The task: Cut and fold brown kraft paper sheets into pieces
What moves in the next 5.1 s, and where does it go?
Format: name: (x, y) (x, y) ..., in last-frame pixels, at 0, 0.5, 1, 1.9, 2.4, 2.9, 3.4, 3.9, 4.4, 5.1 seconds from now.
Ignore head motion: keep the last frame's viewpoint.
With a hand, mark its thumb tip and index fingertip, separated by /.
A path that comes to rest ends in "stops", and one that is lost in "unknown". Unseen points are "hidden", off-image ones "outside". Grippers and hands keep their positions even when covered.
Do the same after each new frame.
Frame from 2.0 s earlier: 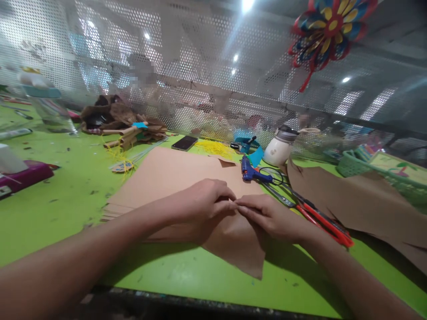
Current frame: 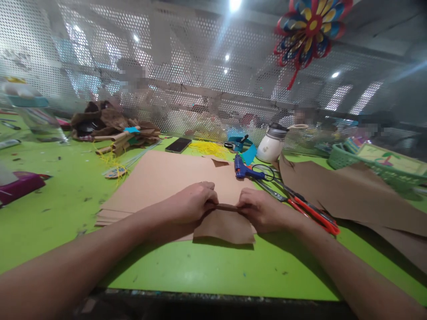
small brown kraft paper piece: (225, 224) (224, 224) (224, 225) (221, 229) (224, 226) (227, 222) (230, 219) (232, 229) (234, 226) (234, 223)
left hand: (214, 204)/(216, 211) (202, 205)/(207, 212) (202, 206)/(206, 213) (233, 203)/(238, 211) (233, 204)/(229, 215) (230, 208)/(234, 210) (229, 210)/(221, 216) (231, 210)/(220, 220) (231, 209)/(219, 219) (224, 209)/(215, 217)
right hand: (241, 210)/(238, 215) (243, 215)/(239, 218) (245, 214)/(241, 217) (244, 199)/(233, 196) (243, 204)/(231, 188) (238, 199)/(238, 205) (239, 195)/(241, 204) (237, 202)/(234, 205) (238, 196)/(239, 204) (239, 198)/(241, 203)

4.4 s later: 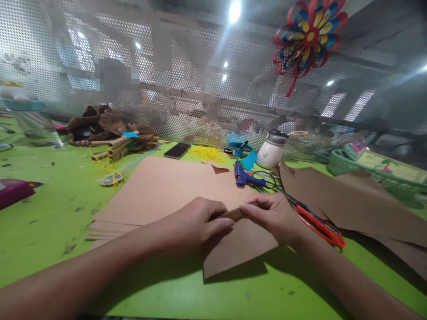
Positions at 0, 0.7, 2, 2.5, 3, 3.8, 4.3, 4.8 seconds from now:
small brown kraft paper piece: (237, 240) (236, 236) (262, 242) (288, 270) (238, 230) (226, 238) (225, 238) (224, 233)
left hand: (233, 221)/(221, 232) (226, 221)/(217, 230) (228, 221)/(227, 229) (240, 256)/(236, 261) (223, 197)/(225, 205) (219, 215)/(217, 220) (222, 217)/(219, 222) (213, 217)/(215, 219)
right hand: (240, 207)/(241, 215) (241, 209)/(243, 214) (270, 207)/(240, 195) unknown

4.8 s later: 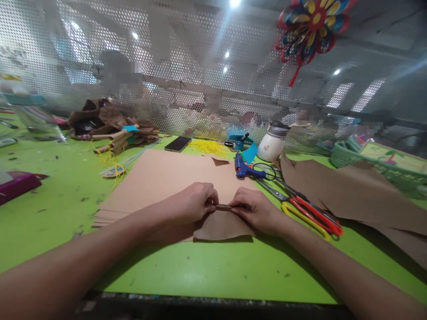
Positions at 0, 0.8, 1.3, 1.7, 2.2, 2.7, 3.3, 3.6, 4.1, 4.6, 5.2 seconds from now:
small brown kraft paper piece: (223, 222) (225, 221) (225, 223) (227, 225) (217, 227) (218, 226) (228, 222) (232, 221) (232, 219) stops
left hand: (212, 207)/(215, 209) (204, 213)/(210, 217) (204, 214)/(209, 220) (212, 217)/(212, 220) (223, 201)/(214, 212) (227, 205)/(213, 219) (226, 211)/(223, 223) (228, 211)/(223, 222) (225, 225)/(222, 218) (213, 213)/(210, 217) (221, 207)/(214, 216)
right hand: (231, 208)/(229, 211) (244, 213)/(234, 215) (243, 214)/(237, 218) (242, 213)/(231, 209) (233, 210)/(231, 218) (235, 211)/(224, 210) (234, 205)/(236, 214) (239, 205)/(239, 213) (238, 209)/(235, 214) (238, 205)/(235, 208) (235, 206)/(234, 212)

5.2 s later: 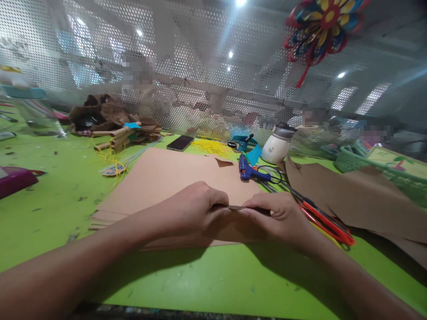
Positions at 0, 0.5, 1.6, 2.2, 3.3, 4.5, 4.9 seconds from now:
small brown kraft paper piece: (238, 222) (236, 216) (289, 258) (229, 222) (226, 225) (230, 224) (230, 224)
left hand: (227, 212)/(218, 221) (221, 202)/(212, 215) (242, 229)/(241, 233) (226, 190)/(226, 194) (224, 209)/(223, 212) (217, 219)/(219, 222) (212, 218)/(216, 223)
right hand: (242, 211)/(240, 217) (252, 203)/(256, 211) (258, 235)/(246, 228) (235, 213)/(235, 220) (229, 212)/(229, 214) (248, 216)/(240, 220) (251, 219)/(244, 221)

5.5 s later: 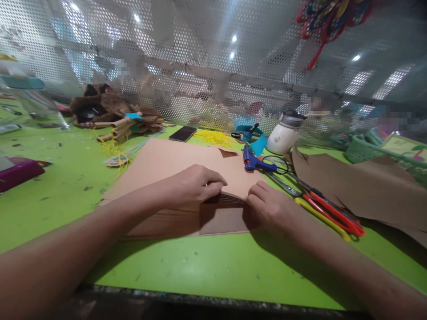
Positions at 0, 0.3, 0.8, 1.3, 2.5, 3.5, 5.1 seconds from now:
small brown kraft paper piece: (225, 213) (220, 213) (224, 219) (236, 209) (236, 215) (236, 217) (262, 204)
left hand: (223, 190)/(218, 201) (230, 197)/(208, 209) (232, 206)/(224, 215) (229, 205)/(235, 209) (233, 208)/(229, 214) (221, 213)/(218, 218) unknown
right hand: (252, 205)/(249, 214) (248, 203)/(239, 206) (247, 205)/(240, 197) (244, 199)/(242, 198) (245, 205)/(244, 215) (246, 209)/(252, 220) (267, 213)/(254, 205)

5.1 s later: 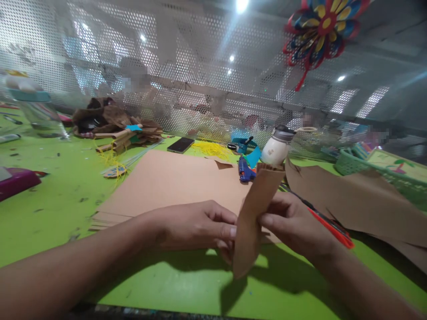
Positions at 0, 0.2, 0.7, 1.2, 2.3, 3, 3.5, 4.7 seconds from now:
small brown kraft paper piece: (254, 216) (239, 221) (224, 231) (227, 231) (231, 227) (231, 226) (235, 230) (225, 224)
right hand: (257, 225)/(246, 217) (247, 217)/(244, 217) (231, 216)/(228, 219) (229, 216)/(226, 219) (245, 219)/(236, 223) (260, 225)/(245, 231) (249, 226)/(240, 226) (241, 217)/(231, 201)

